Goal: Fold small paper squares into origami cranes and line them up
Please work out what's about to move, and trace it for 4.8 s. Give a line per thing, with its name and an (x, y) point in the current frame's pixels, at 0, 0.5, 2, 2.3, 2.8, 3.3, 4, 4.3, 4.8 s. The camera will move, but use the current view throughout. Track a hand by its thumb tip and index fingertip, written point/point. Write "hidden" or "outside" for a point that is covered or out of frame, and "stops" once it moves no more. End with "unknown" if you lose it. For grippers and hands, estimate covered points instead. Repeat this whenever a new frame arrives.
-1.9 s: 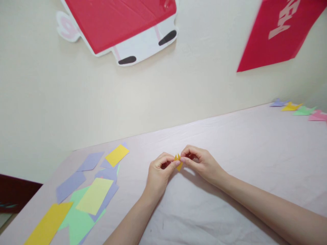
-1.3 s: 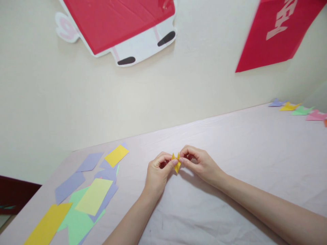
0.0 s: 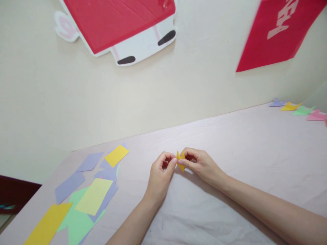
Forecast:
yellow origami crane: (180, 161) (180, 163) (180, 160) (181, 157) (184, 154) (182, 155) (185, 156) (185, 156) (186, 160)
left hand: (177, 159)/(177, 161) (177, 159)/(178, 163) (177, 159)/(178, 165) (183, 160)/(181, 170) (186, 165)/(186, 170) (185, 164)/(184, 172) (189, 168)/(187, 168) (185, 163)/(183, 165) (185, 164)/(185, 167)
right hand: (176, 160)/(183, 166) (176, 163)/(181, 169) (177, 157)/(184, 163) (179, 156)/(187, 161) (182, 153)/(189, 158) (180, 154)/(187, 160) (182, 152)/(187, 157) (181, 153)/(184, 154) (182, 154)/(188, 159)

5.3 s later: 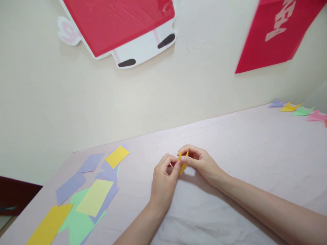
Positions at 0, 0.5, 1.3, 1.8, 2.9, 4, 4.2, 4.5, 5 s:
yellow origami crane: (184, 162) (183, 162) (183, 162) (181, 161) (184, 158) (189, 156) (189, 156) (184, 163) (186, 163)
left hand: (182, 161)/(182, 169) (178, 160)/(178, 162) (178, 160)/(178, 162) (177, 159)/(176, 165) (182, 162)/(183, 165) (179, 162)/(181, 163) (181, 163)/(182, 165) stops

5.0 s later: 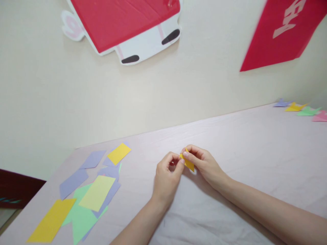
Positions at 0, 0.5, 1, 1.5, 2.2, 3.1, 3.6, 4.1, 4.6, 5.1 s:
yellow origami crane: (188, 161) (179, 159) (182, 159) (180, 155) (180, 153) (183, 159) (182, 157) stops
left hand: (182, 159)/(183, 165) (175, 156)/(173, 162) (184, 160)/(182, 163) (181, 157)/(179, 160) (180, 157)/(176, 158) (180, 161)/(176, 154) (179, 160)/(181, 161) (177, 160)/(181, 161) (177, 161)/(179, 161) (179, 159)/(180, 159)

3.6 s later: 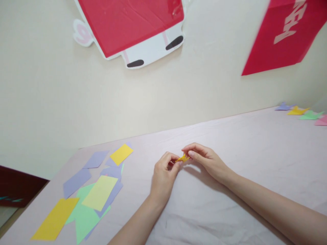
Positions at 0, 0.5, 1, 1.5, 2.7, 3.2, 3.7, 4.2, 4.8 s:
yellow origami crane: (183, 159) (182, 159) (182, 160) (181, 158) (185, 162) (186, 159) (183, 155) (183, 152) (183, 157)
left hand: (181, 162)/(183, 163) (178, 161)/(182, 162) (179, 162)/(181, 163) (181, 160)/(182, 161) (186, 160)/(185, 167) (187, 165)/(185, 171) (185, 161)/(187, 164) (180, 155)/(185, 163) (182, 161)/(180, 151)
right hand: (188, 153)/(184, 153) (187, 157)/(185, 157) (187, 156)/(188, 159) (185, 156)/(184, 154) (184, 160)/(188, 164) (185, 157)/(190, 161) (187, 153)/(187, 155) (188, 153)/(187, 158) (185, 158)/(187, 162)

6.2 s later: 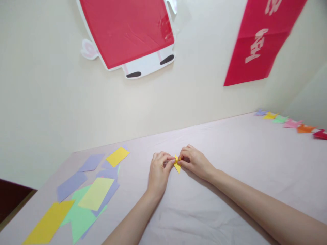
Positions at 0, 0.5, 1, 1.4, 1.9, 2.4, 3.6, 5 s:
yellow origami crane: (177, 164) outside outside outside outside hidden hidden hidden
lavender paper square: (91, 163) (91, 163) (91, 163) (91, 163) (91, 163) (91, 163) hidden (172, 157)
right hand: (178, 161)/(180, 164) outside outside outside outside (237, 134)/(234, 131) (178, 167)/(174, 168) (184, 159)/(185, 163)

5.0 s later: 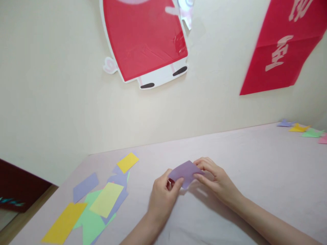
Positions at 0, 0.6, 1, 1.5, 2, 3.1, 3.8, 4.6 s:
lavender paper square: (185, 174) (189, 180) (189, 171) (189, 187) (190, 187) (190, 187) (190, 187) (193, 186)
left hand: (180, 179)/(180, 183) (180, 172)/(181, 179) (178, 174)/(180, 179) (177, 197)/(186, 193) (182, 215)/(186, 192) (191, 212)/(189, 193) (192, 208)/(192, 193) (190, 210)/(193, 195)
right hand: (196, 173)/(197, 178) (193, 169)/(205, 181) (197, 167)/(198, 174) (200, 186)/(197, 192) (194, 181)/(193, 181) (193, 180)/(191, 183) (196, 188)/(190, 183) (214, 184)/(197, 178)

